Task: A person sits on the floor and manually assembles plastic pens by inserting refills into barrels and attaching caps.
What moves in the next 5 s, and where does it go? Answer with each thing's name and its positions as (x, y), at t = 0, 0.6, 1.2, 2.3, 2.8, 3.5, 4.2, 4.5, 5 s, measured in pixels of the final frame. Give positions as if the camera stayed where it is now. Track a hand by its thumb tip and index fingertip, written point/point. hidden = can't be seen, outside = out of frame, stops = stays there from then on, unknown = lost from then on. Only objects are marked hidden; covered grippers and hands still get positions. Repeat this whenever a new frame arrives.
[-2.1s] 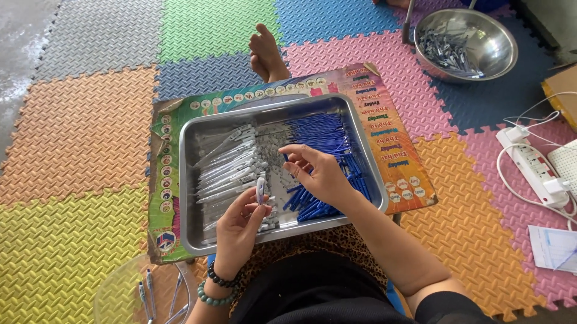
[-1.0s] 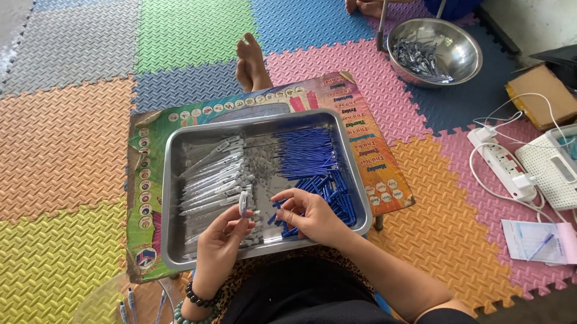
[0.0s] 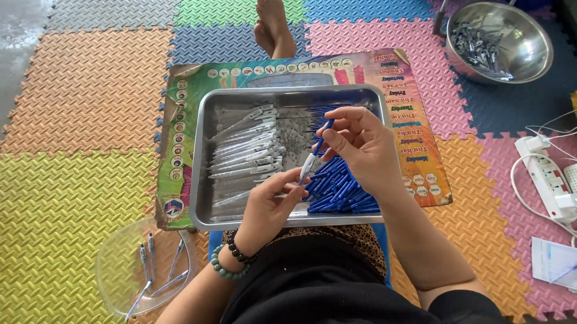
white pen barrel: (306, 171) (301, 164) (293, 162) (135, 264) (143, 265) (162, 267) stops
blue pen plunger: (324, 137) (316, 141) (309, 145) hidden hidden hidden hidden hidden hidden
white pen barrel: hidden hidden hidden hidden hidden (286, 179) (307, 181) (310, 180) (304, 174)
left hand: (301, 191)/(304, 166) (295, 186)/(298, 163) (285, 181)/(289, 163) (129, 283)/(133, 274) (171, 194)/(169, 189) (273, 195)/(278, 181) (301, 204)/(304, 187) (303, 203)/(306, 186) (299, 201)/(300, 181)
right hand: (329, 133)/(330, 116) (323, 136)/(318, 126) (316, 142)/(308, 138) (320, 167)/(313, 163) (326, 166)/(314, 160) (320, 164)/(320, 152) (315, 172)/(316, 164) (318, 174)/(320, 167) (347, 141)/(342, 131)

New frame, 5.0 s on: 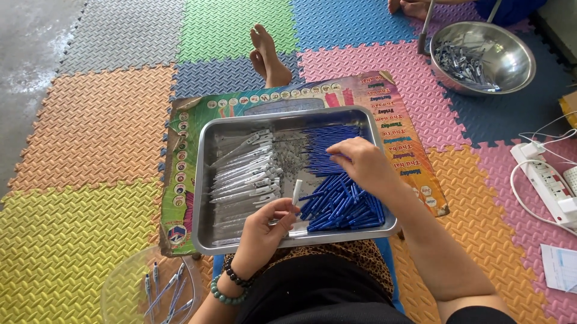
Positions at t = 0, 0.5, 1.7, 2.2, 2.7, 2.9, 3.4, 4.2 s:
white pen barrel: (296, 194) (291, 194) (285, 193) stops
thin blue ink refill: hidden hidden (343, 149) (328, 155) (309, 156) (310, 154) hidden hidden
right hand: (335, 160)/(329, 151) (337, 162)/(339, 161) (364, 132)/(357, 126) (337, 133)/(348, 114) (323, 137)/(331, 126) (326, 135)/(332, 124) (331, 163)/(332, 163) (314, 177)/(304, 166)

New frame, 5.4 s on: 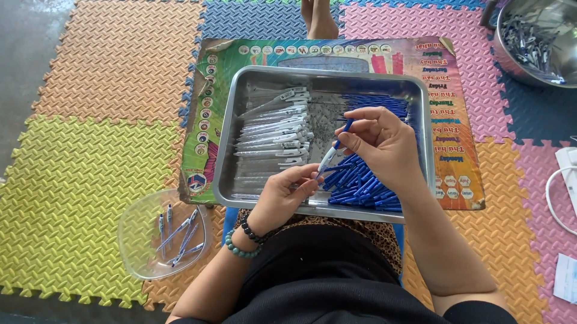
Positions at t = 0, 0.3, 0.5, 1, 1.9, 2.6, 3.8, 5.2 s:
white pen barrel: (325, 162) (328, 161) (327, 161) (325, 159) (182, 235) stops
left hand: (316, 182)/(320, 164) (318, 182)/(323, 163) (316, 180)/(322, 163) (316, 178)/(320, 161) (123, 210)/(112, 207) (275, 159)/(281, 149) (308, 179)/(313, 168) (307, 178)/(310, 166)
right hand: (344, 136)/(346, 116) (347, 132)/(347, 124) (347, 134)/(348, 128) (338, 141)/(336, 141) (328, 158)/(333, 157) (351, 136)/(351, 125) (372, 131)/(369, 130) (383, 122)/(382, 121)

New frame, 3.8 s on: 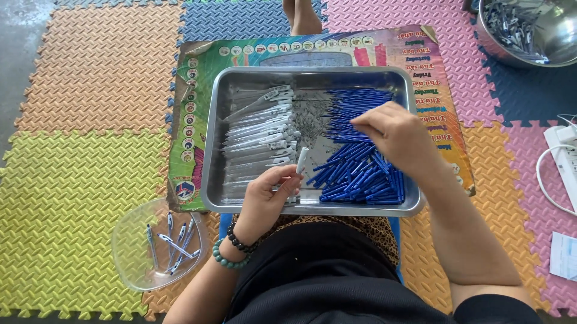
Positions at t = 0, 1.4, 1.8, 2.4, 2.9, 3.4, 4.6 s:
thin blue ink refill: hidden (337, 134) (339, 134) (315, 135) hidden hidden hidden
blue pen plunger: hidden hidden hidden hidden (323, 166) (316, 138) (302, 139)
right hand: (359, 126)/(355, 125) (367, 118)/(366, 116) (372, 121)/(371, 119) (323, 122)/(324, 114) (331, 163)/(333, 160) (325, 136)/(324, 133) (307, 133)/(301, 131)

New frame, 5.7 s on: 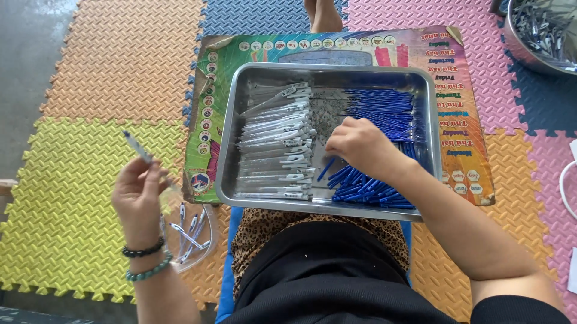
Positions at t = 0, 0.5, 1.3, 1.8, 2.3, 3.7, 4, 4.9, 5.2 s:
white pen barrel: (141, 150) (156, 189) (181, 250) stops
left hand: (153, 166)/(148, 157) (170, 163)/(161, 150) (300, 173)/(305, 163) (308, 177)/(313, 164) (301, 169)/(304, 158) (301, 172)/(303, 154) (301, 171)/(303, 155) (302, 178)/(305, 159) (294, 169)/(295, 154)
right hand: (324, 151)/(331, 149) (330, 151)/(333, 147) (333, 139)/(338, 132) (329, 150)/(330, 144) (383, 134)/(386, 133) (374, 129)/(367, 125) (378, 127)/(373, 122) (330, 137)/(311, 129) (322, 169)/(330, 170)

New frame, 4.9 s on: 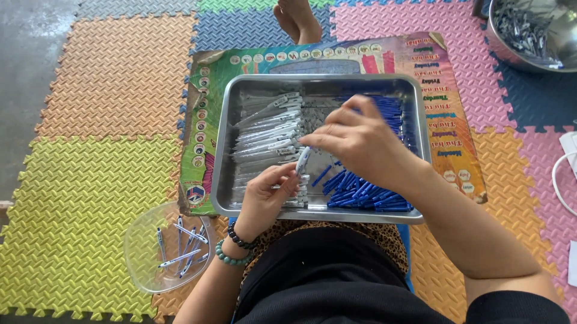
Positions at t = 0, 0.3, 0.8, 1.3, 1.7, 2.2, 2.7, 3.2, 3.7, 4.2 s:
white pen barrel: (302, 161) (289, 155) (297, 160) (297, 161) (300, 161) (300, 161) (300, 161) (300, 159) (300, 160) (161, 165)
blue pen plunger: (321, 176) (315, 181) (326, 125) (312, 136) (311, 145) (311, 137) (313, 137) (309, 145) hidden hidden
left hand: (295, 183)/(298, 164) (288, 174)/(288, 159) (292, 179)/(293, 163) (292, 179)/(294, 163) (294, 179)/(296, 163) (292, 179)/(295, 162) (293, 178)/(296, 163) (292, 176)/(295, 162) (290, 177)/(293, 165) (166, 180)/(162, 165)
right hand: (320, 141)/(301, 134) (316, 172)/(323, 173) (326, 127)/(329, 97) (321, 138)/(312, 131) (317, 141)/(308, 136) (319, 131)/(312, 122) (322, 130)/(313, 123) (314, 142)/(310, 141) (312, 146)/(308, 143) (320, 173)/(325, 170)

